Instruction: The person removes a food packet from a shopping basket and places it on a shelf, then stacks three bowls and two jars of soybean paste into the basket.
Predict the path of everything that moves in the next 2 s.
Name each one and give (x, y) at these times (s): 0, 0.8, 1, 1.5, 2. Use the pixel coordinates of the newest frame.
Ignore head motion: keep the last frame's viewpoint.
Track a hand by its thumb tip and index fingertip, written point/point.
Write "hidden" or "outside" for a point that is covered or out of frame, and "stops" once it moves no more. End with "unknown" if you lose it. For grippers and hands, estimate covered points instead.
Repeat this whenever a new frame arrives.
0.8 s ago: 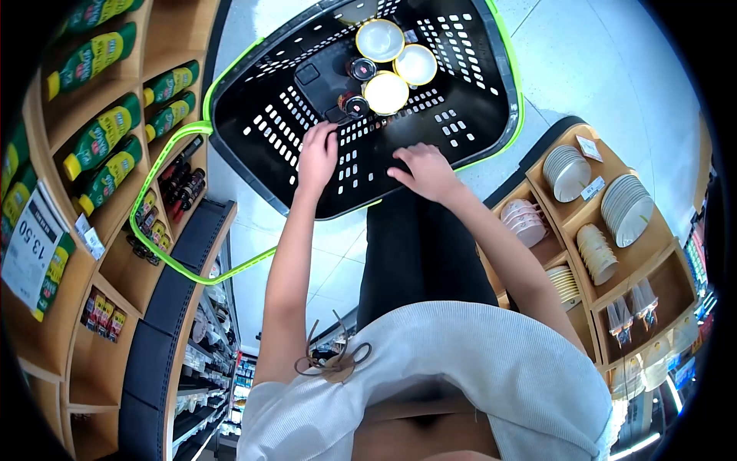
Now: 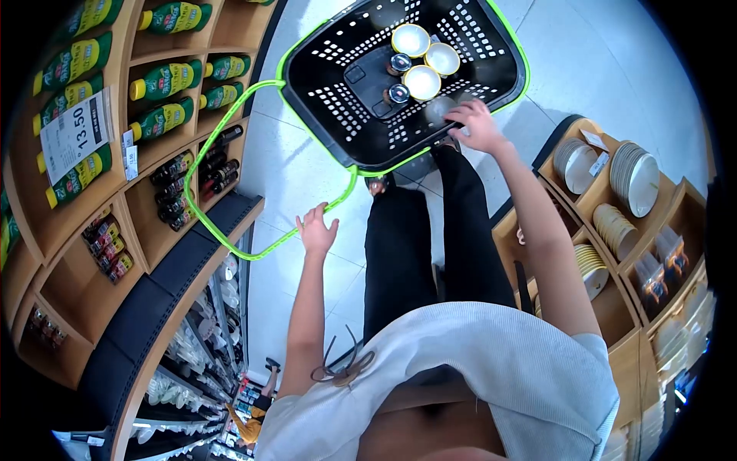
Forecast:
black shopping basket with green handle: (397, 86) (437, 86) (464, 104) (506, 120) (532, 93)
left hand: (334, 222)/(323, 206) (357, 343)/(361, 317) (402, 366)/(425, 343) (435, 389)/(458, 374) (387, 365)/(384, 350)
right hand: (456, 130)/(449, 115) (374, 298)/(350, 293) (406, 321)/(374, 319) (458, 348)/(421, 345) (559, 324)/(543, 328)

